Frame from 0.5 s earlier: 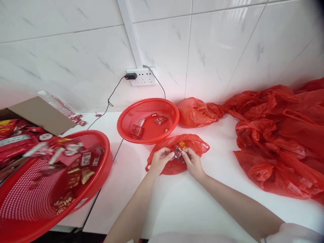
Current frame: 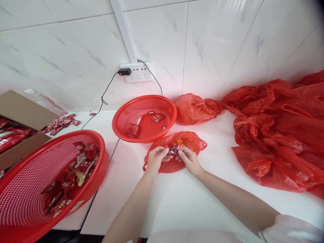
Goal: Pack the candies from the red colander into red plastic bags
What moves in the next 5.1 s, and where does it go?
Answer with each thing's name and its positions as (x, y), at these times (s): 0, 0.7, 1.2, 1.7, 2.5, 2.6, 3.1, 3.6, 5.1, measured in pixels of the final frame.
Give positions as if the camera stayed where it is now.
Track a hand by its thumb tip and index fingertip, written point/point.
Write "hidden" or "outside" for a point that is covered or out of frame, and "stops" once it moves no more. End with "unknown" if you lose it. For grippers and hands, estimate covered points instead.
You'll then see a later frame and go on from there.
long pink and white candy packet: (137, 122) (137, 122) hidden hidden (142, 121) (142, 121) (160, 135) (169, 168) (170, 152)
left hand: (170, 148)/(168, 150) (163, 148)/(163, 145) (143, 117)/(145, 113) (145, 122)/(143, 119) (147, 123)/(144, 122) (147, 121)/(144, 121) (165, 131)/(159, 131) (167, 151)/(164, 156) (162, 155)/(165, 142)
right hand: (179, 151)/(178, 156) (180, 153)/(173, 153) (177, 166)/(169, 169) (176, 166)/(168, 169) (176, 166)/(169, 169) (176, 166)/(169, 169) (176, 167)/(170, 169) (175, 168)/(173, 170) (179, 150)/(179, 147)

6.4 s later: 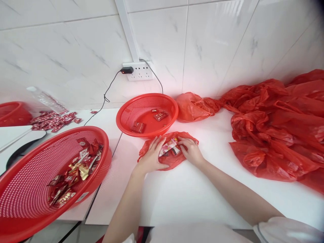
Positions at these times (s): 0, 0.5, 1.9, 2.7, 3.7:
red plastic bag with assorted candies: (170, 150) (164, 151) (175, 156) (178, 141) (177, 157)
left hand: (167, 165)/(166, 138) (145, 159)/(135, 149) (176, 127)/(181, 139) (175, 134)/(184, 130) (165, 135)/(181, 127)
right hand: (183, 146)/(178, 145) (186, 145)/(182, 140) (186, 132)/(175, 128) (191, 141)/(190, 139) (193, 124)/(197, 138)

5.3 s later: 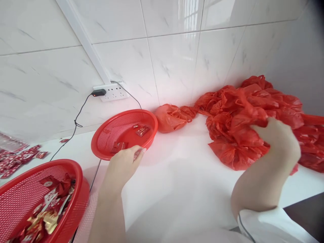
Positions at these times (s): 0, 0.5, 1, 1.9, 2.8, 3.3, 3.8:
crumpled red plastic bag: hidden hidden hidden (197, 119) (201, 150) (172, 142) (161, 152)
puffy red plastic bag: (171, 117) (171, 117) (171, 117) (175, 126) (179, 135) stops
left hand: (144, 150)/(143, 156) (145, 154)/(146, 158) (143, 155)/(145, 157) (148, 157)/(150, 159) (154, 150)/(155, 144) (168, 165)/(161, 139) (153, 148)/(153, 164)
right hand: (250, 126)/(260, 126) (205, 115)/(202, 110) (188, 118)/(188, 116) (204, 105)/(207, 92) (197, 126)/(190, 125) (186, 119)/(172, 119) (175, 130)/(178, 129)

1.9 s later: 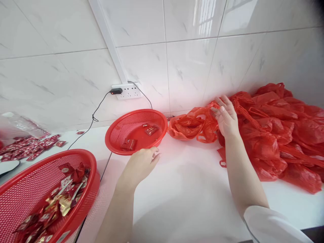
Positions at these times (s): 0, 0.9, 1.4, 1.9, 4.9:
crumpled red plastic bag: (209, 122) (214, 152) (184, 142) (171, 151) (171, 179)
puffy red plastic bag: (187, 126) (196, 130) stops
left hand: (159, 154)/(160, 157) (167, 147)/(167, 142) (179, 163)/(173, 138) (166, 145)/(164, 161) (171, 174)/(168, 164)
right hand: (218, 109)/(222, 96) (211, 128)/(203, 127) (201, 120)/(185, 119) (188, 130)/(190, 130) (176, 172)/(168, 172)

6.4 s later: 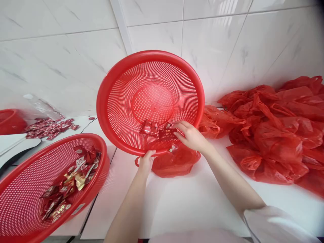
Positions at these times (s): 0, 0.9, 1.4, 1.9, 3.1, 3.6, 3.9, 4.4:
small round red colander: (151, 104) (151, 112) (184, 118) hidden (160, 113) (150, 121) (147, 121) (148, 122)
small red wrapped candy: (168, 126) (168, 126) (181, 141) (178, 131) hidden (166, 162) stops
square red and white patterned packet: (167, 134) (167, 134) (167, 134) (167, 134) (169, 146) (178, 135) (179, 134) (176, 139)
left hand: (154, 150)/(154, 142) (154, 149)/(156, 146) (163, 156)/(163, 153) unknown
right hand: (175, 133)/(171, 128) (172, 151)/(171, 154) (185, 143)/(182, 143) (179, 136)/(181, 132) (172, 155)/(166, 141) (176, 130)/(185, 139) (178, 128)/(185, 138) (173, 136)/(174, 129)

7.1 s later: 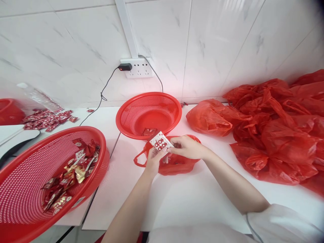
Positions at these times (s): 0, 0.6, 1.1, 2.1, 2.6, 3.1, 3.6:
small round red colander: (149, 116) (149, 116) (149, 116) (183, 108) (192, 111) (154, 113) (140, 117)
square red and white patterned packet: (161, 144) (162, 143) (172, 143) hidden hidden (173, 152) (173, 152)
square dark red packet: (150, 132) (150, 132) (150, 132) (166, 128) (167, 137) (185, 122) (182, 123)
left hand: (167, 148)/(168, 151) (170, 148)/(168, 152) (150, 138)/(160, 144) (169, 151)/(168, 146) (171, 152)/(170, 144) (149, 140)/(150, 137) (138, 139)/(132, 142)
right hand: (169, 150)/(170, 152) (168, 149)/(170, 149) (178, 139)/(168, 137) (172, 139)/(171, 126) (169, 146)/(169, 139) (195, 124)/(192, 125) (190, 126)/(184, 128)

